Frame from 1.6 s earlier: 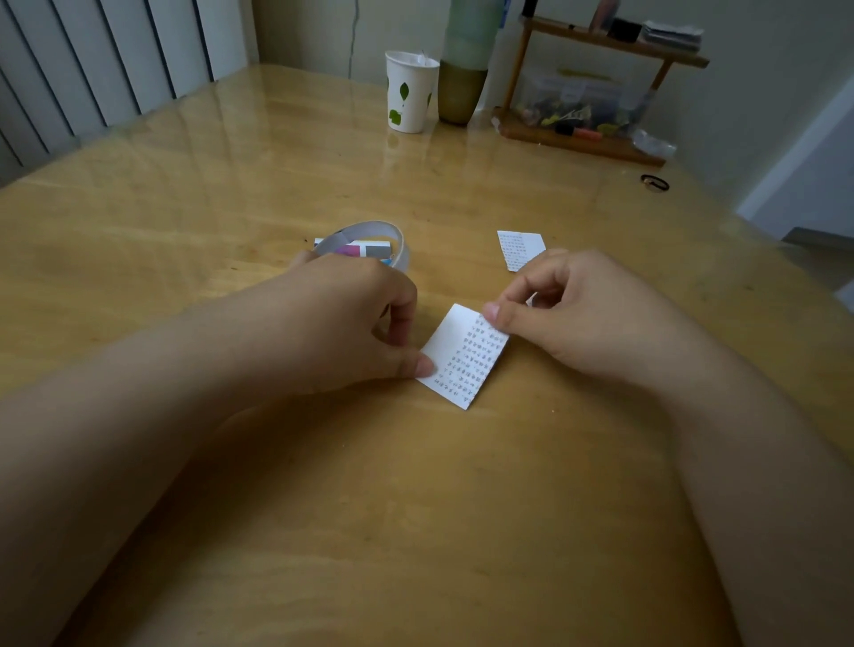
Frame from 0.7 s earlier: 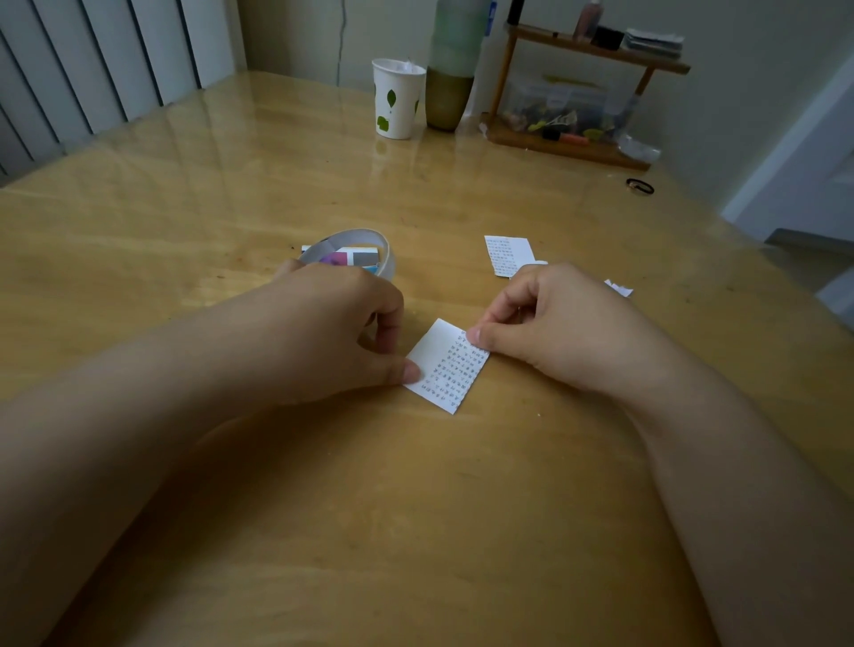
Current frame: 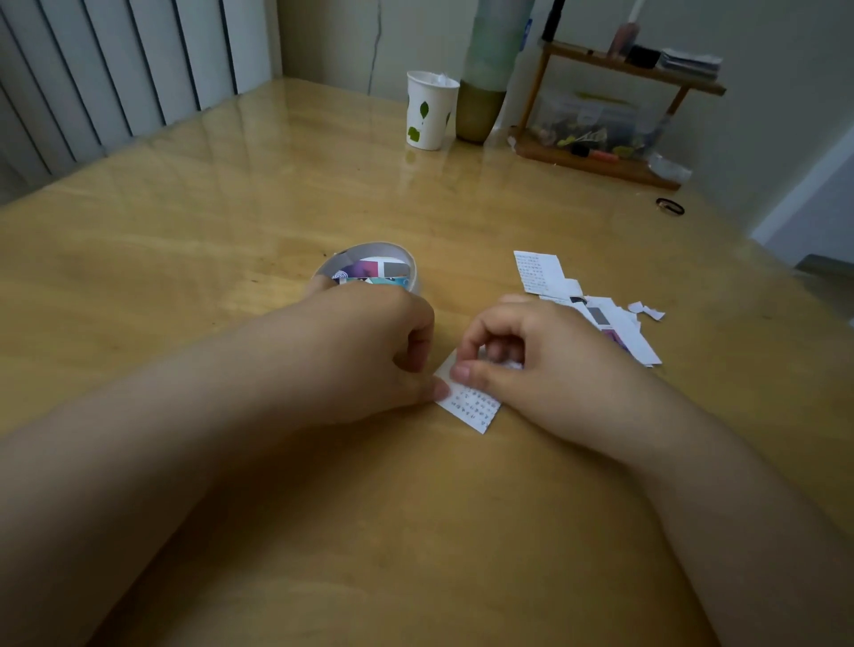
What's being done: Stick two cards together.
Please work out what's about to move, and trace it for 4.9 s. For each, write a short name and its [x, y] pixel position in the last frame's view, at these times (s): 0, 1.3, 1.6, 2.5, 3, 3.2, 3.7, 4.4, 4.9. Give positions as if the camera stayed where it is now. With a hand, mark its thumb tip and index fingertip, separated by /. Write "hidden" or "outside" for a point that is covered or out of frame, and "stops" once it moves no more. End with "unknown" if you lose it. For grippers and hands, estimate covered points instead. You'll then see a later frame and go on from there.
white tape roll: [368, 269] [389, 193] [385, 200] [356, 167] [393, 203] [366, 188] [362, 238] [370, 251] [370, 252]
white card with text on both sides: [472, 396] [514, 261] [494, 268] [479, 227] [499, 257] [481, 261] [464, 370] [470, 368] [462, 370]
left hand: [458, 375]/[413, 359] [507, 223]/[477, 264] [467, 252]/[444, 278] [492, 235]/[428, 277] [504, 272]/[441, 300] [478, 256]/[422, 290] [460, 350]/[434, 333] [451, 347]/[440, 332] [451, 343]/[438, 337]
right hand: [443, 371]/[456, 374] [514, 263]/[506, 243] [493, 273]/[483, 257] [617, 178]/[535, 248] [498, 245]/[506, 286] [511, 248]/[520, 290] [446, 350]/[461, 348] [472, 341]/[484, 353] [451, 358]/[465, 367]

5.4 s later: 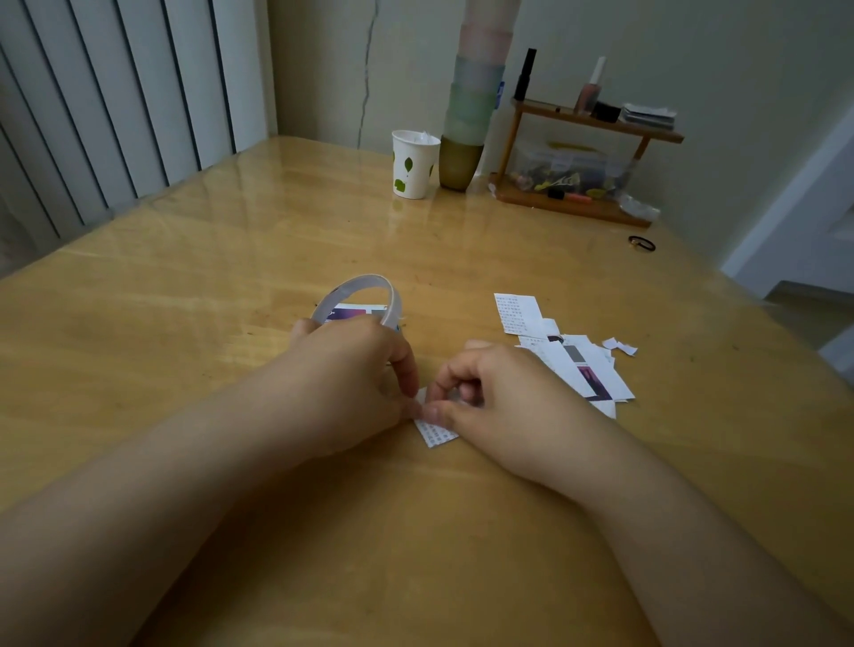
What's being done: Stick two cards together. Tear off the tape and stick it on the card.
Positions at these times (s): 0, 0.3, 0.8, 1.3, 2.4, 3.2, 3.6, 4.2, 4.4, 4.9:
white tape roll: [356, 307] [357, 308] [356, 309] [300, 249] [389, 257] [437, 288] [436, 292] [443, 305] [446, 298] [438, 303]
white card with text on both sides: [439, 419] [441, 415] [441, 418] [448, 408] [410, 376] stops
left hand: [431, 386]/[419, 381] [427, 384]/[420, 380] [425, 382]/[417, 380] [373, 295]/[376, 205] [385, 278]/[399, 258] [455, 337]/[474, 300] [458, 336]/[466, 330] [457, 321]/[461, 347] [437, 305]/[450, 336] [447, 315]/[445, 347]
right hand: [413, 407]/[426, 415] [426, 408]/[437, 412] [416, 400]/[432, 409] [436, 435]/[453, 384] [411, 358]/[439, 261] [461, 309]/[459, 273] [451, 319]/[486, 309] [454, 314]/[455, 311] [443, 320]/[446, 257] [453, 314]/[446, 315]

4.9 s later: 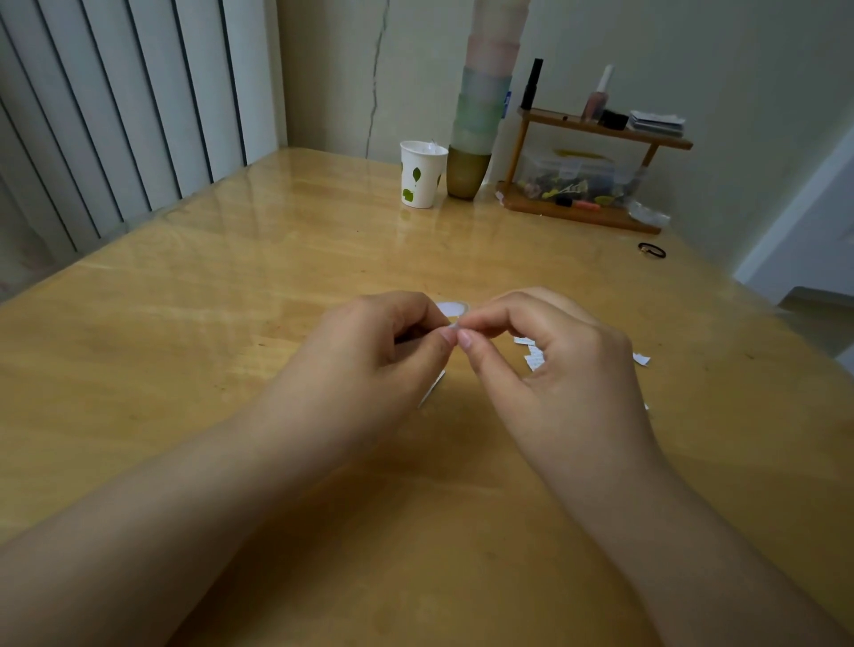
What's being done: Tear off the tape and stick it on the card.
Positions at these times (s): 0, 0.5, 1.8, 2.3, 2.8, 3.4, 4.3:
white tape roll: [450, 315] [400, 332] [460, 376] [461, 375] [455, 383] [459, 385] [467, 426]
small piece of sticky tape: hidden hidden [481, 273] [473, 285] [464, 298] [466, 296] [496, 298]
left hand: [458, 327]/[457, 359] [450, 318]/[447, 358] [444, 324]/[506, 297] [438, 318]/[514, 298] [440, 326]/[513, 324] [443, 329]/[507, 325] [449, 331]/[470, 313]
right hand: [465, 326]/[457, 327] [457, 325]/[459, 331] [556, 303]/[477, 284] [549, 313]/[458, 294] [521, 329]/[455, 291] [535, 318]/[476, 260] [515, 299]/[512, 289]

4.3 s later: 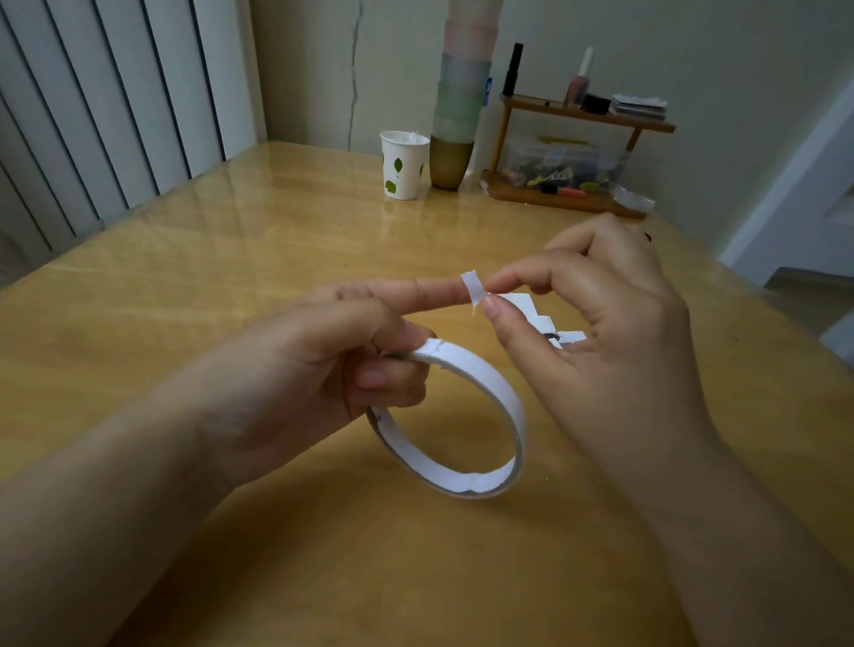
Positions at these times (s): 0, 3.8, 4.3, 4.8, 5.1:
white tape roll: [447, 418] hidden hidden [452, 453] [450, 469]
small piece of sticky tape: [472, 287] [488, 280] [488, 293] [489, 303] [495, 319]
white tape backing scrap: hidden [489, 277] [523, 267] [619, 310] [621, 324]
right hand: [491, 286]/[489, 277] [503, 285]/[497, 289] [530, 265]/[523, 282] [634, 304]/[626, 328] [620, 328]/[616, 336]

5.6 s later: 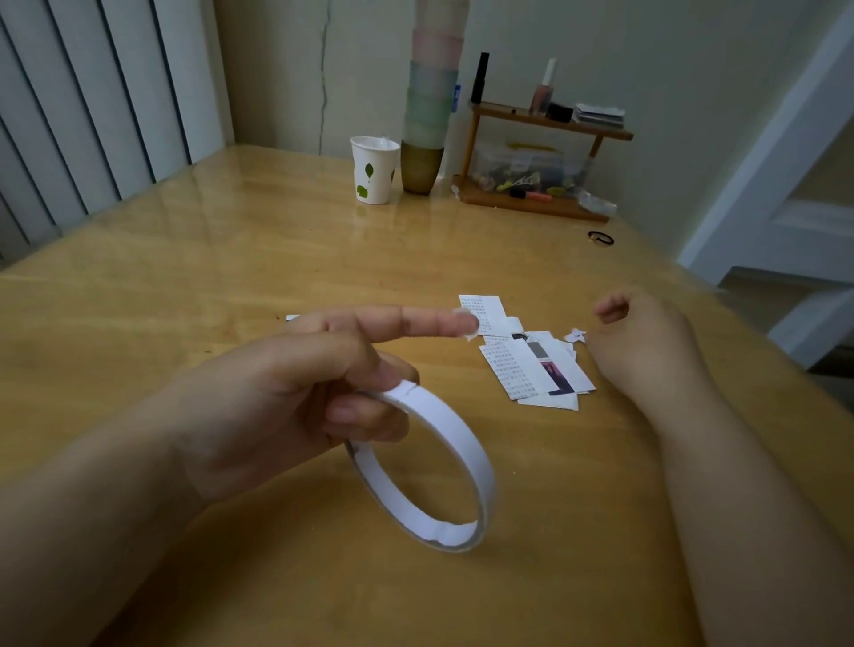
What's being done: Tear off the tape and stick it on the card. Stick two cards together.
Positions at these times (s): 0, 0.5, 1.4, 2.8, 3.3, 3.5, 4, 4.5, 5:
white tape roll: [422, 464] [413, 454] [402, 443] [350, 305] [339, 322] stops
white card with printed text: [516, 370] [516, 370] [516, 370] [425, 427] [428, 436] [423, 437] [422, 436] [428, 433] [428, 425]
small piece of sticky tape: [468, 323] [457, 328] hidden hidden [428, 408] [419, 424] [414, 428] [428, 409] [427, 394]
left hand: [389, 366]/[435, 342] [397, 388]/[478, 341] [393, 396]/[463, 342] [399, 394]/[410, 386] [405, 414]/[406, 411] [405, 414]/[403, 412] [407, 414]/[402, 411] [405, 415]/[404, 408] [408, 415]/[407, 406]
right hand: [592, 323]/[588, 308] [462, 311]/[436, 318] [451, 309]/[439, 389] [414, 419]/[431, 272] [453, 390]/[423, 416] [446, 404]/[416, 430] [441, 412]/[410, 436] [456, 402]/[420, 418] [453, 390]/[418, 403]

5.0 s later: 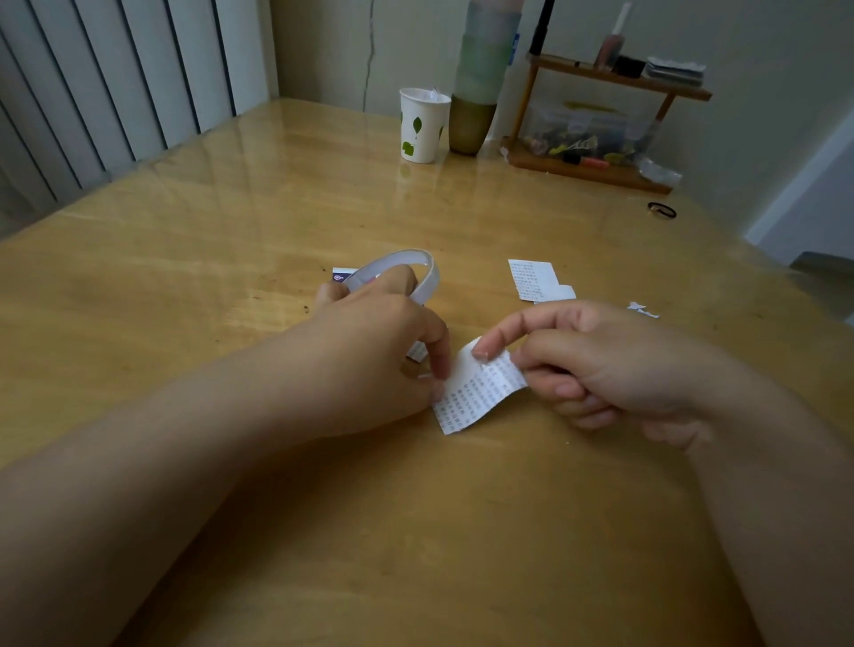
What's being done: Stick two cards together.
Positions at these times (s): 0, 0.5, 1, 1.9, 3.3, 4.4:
white tape roll: [392, 280] [390, 281] [390, 283] [376, 284] [374, 284] [358, 280]
small piece of sticky tape: [480, 355] [461, 384] [470, 389] [473, 390] stops
left hand: [457, 375]/[456, 366] [455, 371]/[456, 365] [460, 373]/[455, 367] [490, 385]/[446, 367] [481, 396]/[450, 372] [462, 402]/[437, 365]
right hand: [507, 352]/[470, 363] [488, 366]/[455, 394] [494, 370]/[460, 396] [519, 374]/[466, 397] [535, 357]/[501, 372] [588, 273]/[578, 297]

